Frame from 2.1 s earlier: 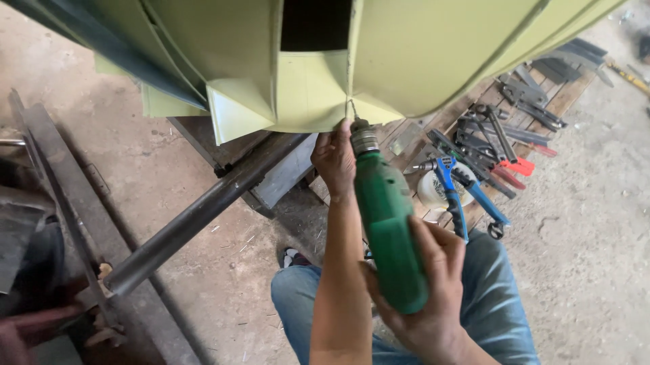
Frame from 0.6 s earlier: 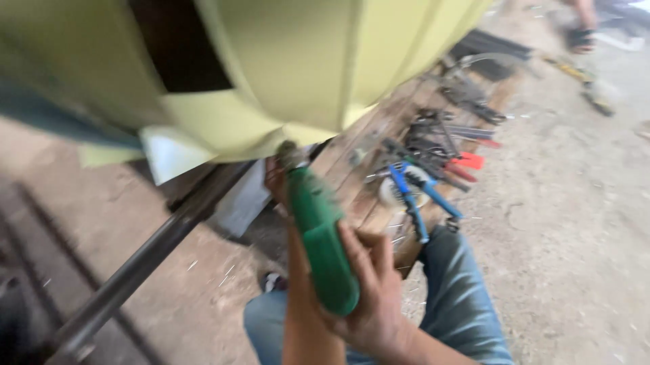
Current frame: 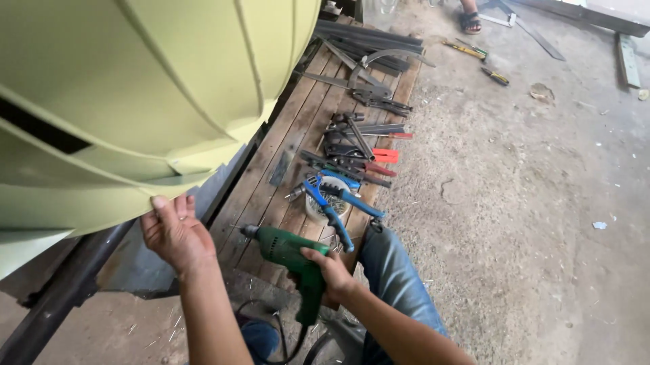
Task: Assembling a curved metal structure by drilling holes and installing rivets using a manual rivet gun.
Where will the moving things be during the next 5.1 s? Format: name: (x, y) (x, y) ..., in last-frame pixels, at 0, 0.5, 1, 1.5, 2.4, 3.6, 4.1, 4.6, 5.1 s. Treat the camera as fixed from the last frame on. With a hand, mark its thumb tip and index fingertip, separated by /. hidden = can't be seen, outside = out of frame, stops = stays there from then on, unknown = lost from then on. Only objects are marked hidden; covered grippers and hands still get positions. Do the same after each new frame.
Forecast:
green electric drill: (292, 253) (306, 229) (262, 281) stops
blue hand rivet gun: (325, 198) (325, 198) (324, 185) (263, 188) (186, 198) (217, 195) (221, 190) (224, 184) (217, 191)
pale green curved metal vaned structure: (142, 106) (146, 116) (114, 113) (122, 118) (90, 119) (150, 179) stops
left hand: (154, 198)/(161, 194) (171, 193)/(172, 185) (178, 183)/(181, 181) (178, 171)/(181, 165) (170, 186)/(181, 170) (182, 176)/(187, 174) (184, 169)/(184, 172) (182, 166)/(187, 171) (184, 169)/(188, 165)
right hand: (304, 252)/(300, 250) (316, 240)/(330, 242) (322, 199)/(337, 175) (244, 213)/(256, 191) (210, 209)/(204, 175) (252, 208)/(235, 170) (252, 195)/(240, 171) (262, 185)/(255, 155) (256, 194)/(239, 164)

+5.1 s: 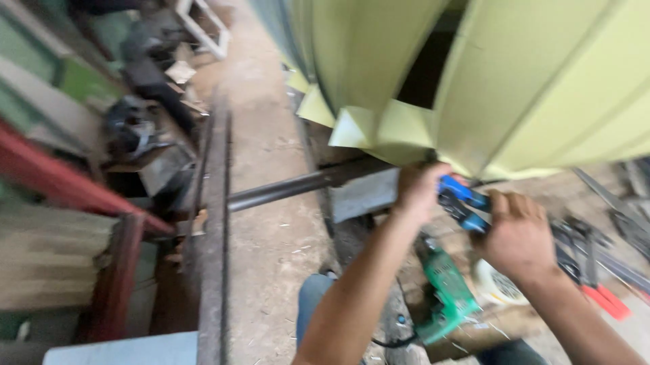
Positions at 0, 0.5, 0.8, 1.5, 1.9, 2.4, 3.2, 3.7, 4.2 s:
blue hand rivet gun: (459, 200) (458, 197) (453, 201) (415, 320) (434, 340) (442, 333) (386, 347) (424, 331) (425, 333)
small silver rivet: hidden hidden hidden hidden hidden hidden hidden (509, 308) (482, 319)
left hand: (450, 165)/(455, 165) (448, 164)/(450, 166) (443, 167)/(443, 168) outside/(386, 348) outside outside outside (401, 364)/outside (407, 364)/(380, 360)
right hand: (482, 227)/(495, 197) (475, 229)/(495, 190) (479, 218)/(492, 205) outside/(405, 335) (399, 344)/(400, 342) outside/(415, 355) (498, 278)/(492, 276) (519, 314)/(518, 310) (491, 331)/(489, 325)

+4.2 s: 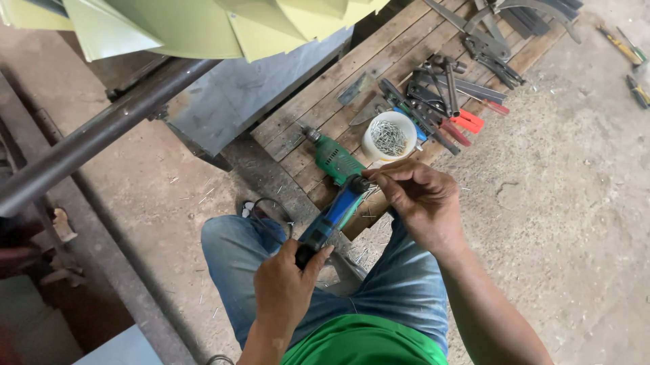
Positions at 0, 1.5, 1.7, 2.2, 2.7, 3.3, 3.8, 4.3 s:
blue hand rivet gun: (335, 215) (395, 130) (390, 126) stops
pale green curved metal vaned structure: (193, 25) (193, 25) (193, 25) outside outside outside outside outside
left hand: (329, 250)/(307, 260) (296, 148)/(288, 146) (179, 76)/(168, 69) outside outside outside outside outside
right hand: (380, 184)/(377, 179) (409, 157)/(420, 146) (404, 153)/(415, 139) (379, 22)/(346, 24) (354, 36)/(336, 24) outside (363, 8)/outside (351, 19)/(326, 8)

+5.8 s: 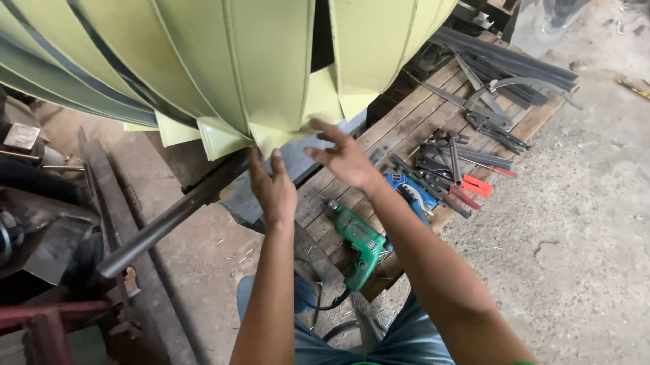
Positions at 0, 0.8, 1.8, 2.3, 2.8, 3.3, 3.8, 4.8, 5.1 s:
pale green curved metal vaned structure: (234, 63) (228, 58) (245, 65) (252, 53) (260, 56) (269, 69) (273, 70) (274, 73) (275, 76)
left hand: (275, 153)/(253, 148) (267, 156)/(268, 168) (293, 176)/(294, 173) (357, 142)/(363, 137) (347, 135)/(352, 133) (346, 129)/(339, 117) (343, 127)/(344, 119) (350, 120)/(335, 112) (351, 121)/(336, 114)
right hand: (313, 145)/(315, 125) (333, 123)/(302, 133) (347, 128)/(321, 138) (365, 131)/(378, 110) (352, 129)/(371, 107) (355, 125)/(381, 99) (355, 124)/(382, 100) (356, 126)/(384, 98) (372, 162)/(398, 141)

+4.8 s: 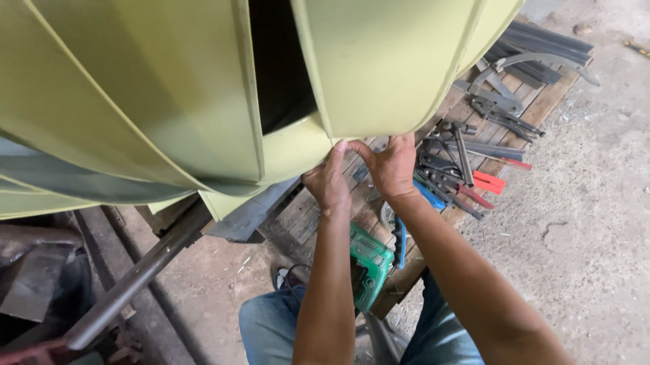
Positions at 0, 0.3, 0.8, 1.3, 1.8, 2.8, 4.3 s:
green electric drill: (368, 253) (368, 253) (368, 254) (361, 254) (353, 235) (397, 231) (385, 228)
pale green curved metal vaned structure: (249, 93) (251, 95) (237, 83) (226, 64) (232, 94) (241, 88) (251, 88)
left hand: (340, 140)/(322, 130) (342, 140)/(324, 132) (343, 148)/(329, 137) (339, 146)/(328, 138) (334, 147)/(322, 139) (339, 142)/(333, 137) (340, 139)/(340, 136)
right hand: (348, 145)/(377, 113) (368, 184)/(395, 161) (358, 288)/(389, 276) (346, 271)/(357, 268) (348, 257)/(361, 252) (401, 275)/(416, 229) (377, 259)/(403, 214)

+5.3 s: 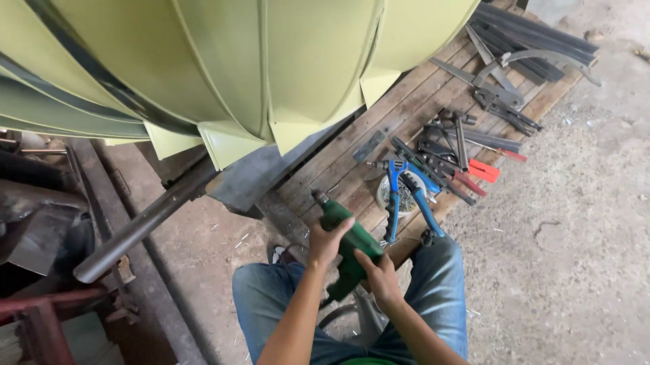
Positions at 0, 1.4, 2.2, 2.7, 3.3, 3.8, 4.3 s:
blue hand rivet gun: (400, 180) (412, 184) (375, 166) (371, 166) (361, 160) (361, 133) (350, 125)
pale green curved metal vaned structure: (239, 66) (231, 57) (242, 41) (242, 43) (247, 46) (254, 32) (274, 34)
left hand: (351, 219)/(341, 217) (343, 154)/(336, 134) (352, 149)/(348, 130) (351, 149)/(345, 133) (350, 146)/(345, 131) (348, 113)/(348, 103) (343, 105)/(343, 96)
right hand: (359, 254)/(363, 253) (391, 206)/(417, 187) (368, 179)/(395, 172) (368, 178)/(396, 174) (370, 175)/(398, 175) (359, 148)/(374, 137) (354, 140)/(369, 133)

